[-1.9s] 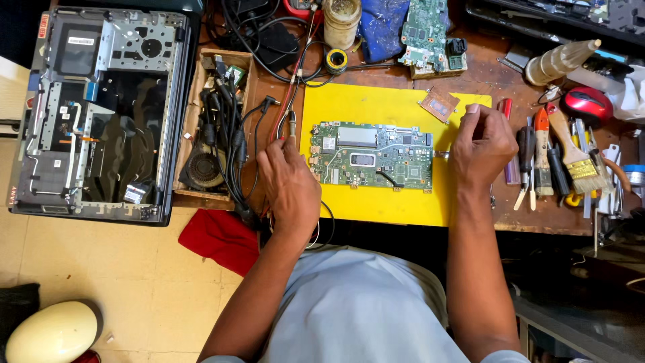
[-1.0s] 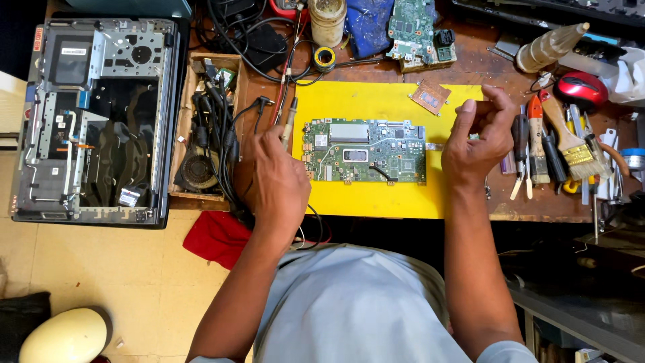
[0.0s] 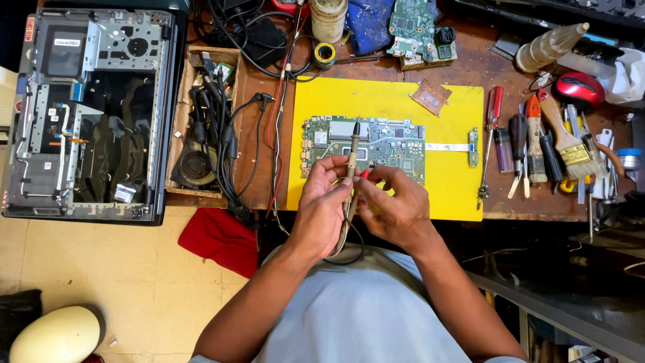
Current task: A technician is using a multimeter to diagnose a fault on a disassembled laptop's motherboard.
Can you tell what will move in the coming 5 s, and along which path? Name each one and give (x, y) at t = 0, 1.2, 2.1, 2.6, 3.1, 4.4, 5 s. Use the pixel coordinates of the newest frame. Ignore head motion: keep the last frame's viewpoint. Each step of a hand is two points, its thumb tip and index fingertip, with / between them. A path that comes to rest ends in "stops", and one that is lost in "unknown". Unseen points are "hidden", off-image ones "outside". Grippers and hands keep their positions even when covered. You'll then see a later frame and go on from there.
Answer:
black-tipped multimeter probe: (352, 161) (321, 171) (343, 195) (346, 199) (347, 199) (345, 198) (295, 186)
red-tipped multimeter probe: (350, 210) (429, 197) (419, 180) (418, 179) (417, 178) (415, 178) (422, 179)
left hand: (348, 179)/(344, 158) (332, 169)/(345, 148) (363, 183)/(366, 174) (364, 184)/(365, 177) (365, 183)/(367, 178) (362, 182)/(363, 177) (329, 172)/(333, 162)
right hand: (362, 194)/(358, 182) (403, 176)/(410, 164) (381, 171)/(382, 168) (381, 172)/(380, 169) (381, 172)/(380, 169) (379, 171)/(378, 168) (387, 169)/(385, 167)

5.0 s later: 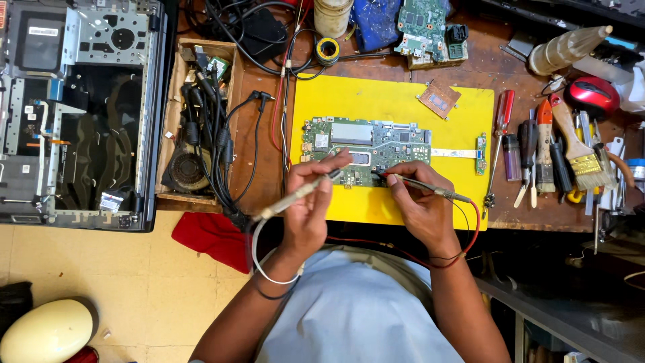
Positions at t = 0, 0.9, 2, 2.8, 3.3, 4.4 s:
black-tipped multimeter probe: (294, 196) (303, 138) (349, 192) (355, 198) stops
red-tipped multimeter probe: (427, 188) (427, 190) (427, 184) (422, 185) (421, 183) (463, 188)
left hand: (330, 181)/(335, 170) (300, 133)/(293, 131) (368, 178)/(367, 168) (372, 178)/(372, 172) stops
right hand: (391, 175)/(389, 173) (393, 177)/(391, 175) (392, 170)/(391, 165) (389, 169)/(388, 167) (389, 169)/(388, 167) (427, 168)/(424, 164)

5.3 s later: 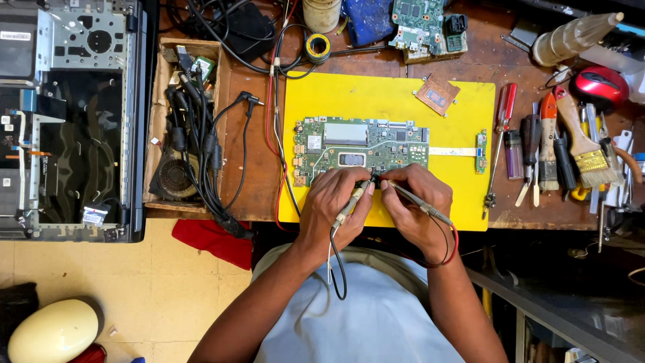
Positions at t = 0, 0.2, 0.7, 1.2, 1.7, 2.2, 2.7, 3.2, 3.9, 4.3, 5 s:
black-tipped multimeter probe: (351, 203) (347, 199) (356, 173) (364, 161) (353, 155) (358, 150) (361, 143) (361, 119) (363, 119) (358, 169) (359, 203)
red-tipped multimeter probe: (416, 202) (417, 199) (417, 200) (418, 198) (417, 197) (417, 197) (417, 197) (414, 202) (415, 200) (452, 187) (426, 170)
left hand: (372, 182)/(369, 176) (371, 180)/(368, 174) (371, 173)/(368, 168) (373, 167)/(370, 166) (368, 162)/(366, 162) (371, 159)/(369, 159) (373, 153)/(370, 161) (375, 145)/(363, 153) (379, 147)/(364, 157) (374, 173)/(373, 168) (380, 188)/(378, 183)
right hand: (385, 181)/(384, 177) (387, 179)/(386, 175) (388, 180)/(387, 177) (387, 178)/(386, 176) (385, 178)/(385, 174) (385, 177)/(385, 172) (386, 177)/(384, 174) (383, 179)/(381, 175) (385, 179)/(383, 177) (415, 171)/(412, 167) (397, 165)/(395, 169)

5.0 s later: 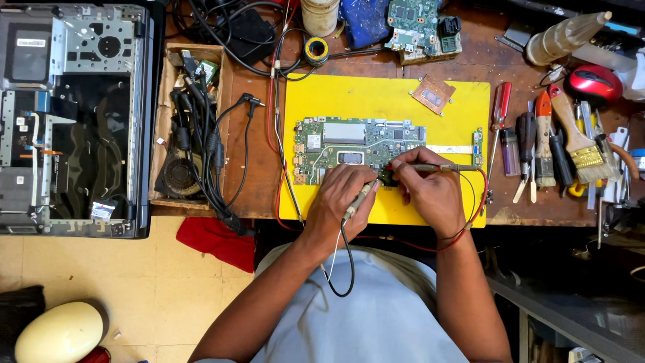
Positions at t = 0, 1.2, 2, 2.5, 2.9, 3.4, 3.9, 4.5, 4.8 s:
black-tipped multimeter probe: (359, 200) (369, 207) (388, 216) (391, 216) (391, 216) (376, 212) (377, 211) (378, 208) (379, 205)
red-tipped multimeter probe: (424, 167) (435, 173) (432, 175) (432, 175) (432, 175) (443, 180) (439, 179) (434, 178) (434, 176)

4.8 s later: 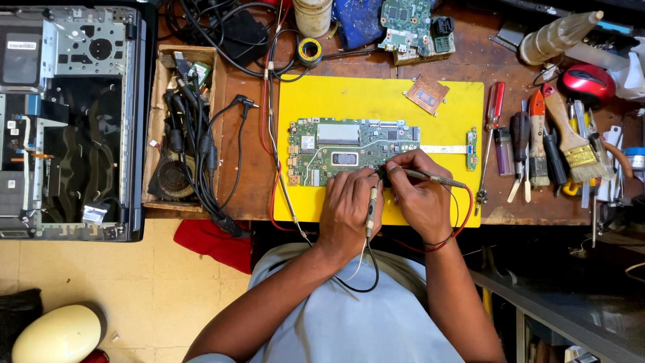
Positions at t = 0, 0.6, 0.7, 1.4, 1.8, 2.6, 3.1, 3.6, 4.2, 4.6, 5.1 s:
black-tipped multimeter probe: (372, 206) (383, 198) (382, 197) (381, 199) (343, 149) (381, 122) (380, 119) (383, 116) (388, 119) (388, 118) (376, 114)
left hand: (379, 183)/(377, 180) (377, 183)/(381, 180) (376, 183)/(380, 179) (375, 186)/(380, 179) (359, 152)/(364, 153) (387, 150)/(371, 153) (384, 147)/(369, 147) (383, 145)/(371, 147) (385, 145)/(375, 148) (385, 145)/(376, 146) (381, 144)/(370, 146)

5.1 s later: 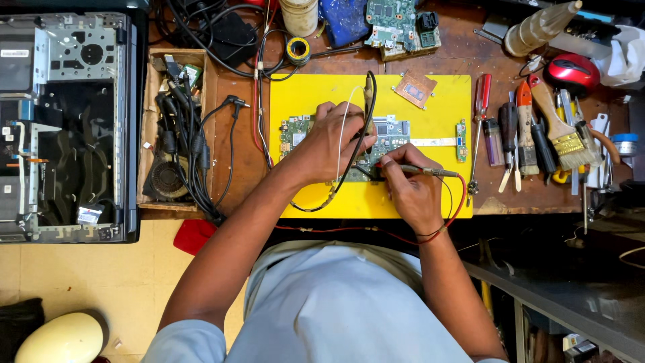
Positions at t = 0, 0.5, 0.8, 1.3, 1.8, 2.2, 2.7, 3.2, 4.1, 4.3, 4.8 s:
black-tipped multimeter probe: (369, 109) (372, 116) (370, 114) (331, 110) (344, 145) (345, 144) (345, 143) (343, 142) stops
left hand: (374, 139)/(364, 141) (371, 145)/(365, 147) (374, 143)/(363, 146) (355, 129)/(356, 121) (366, 154)/(363, 154) (368, 155)/(364, 155) (367, 153)/(362, 156) (366, 151)/(363, 151) stops

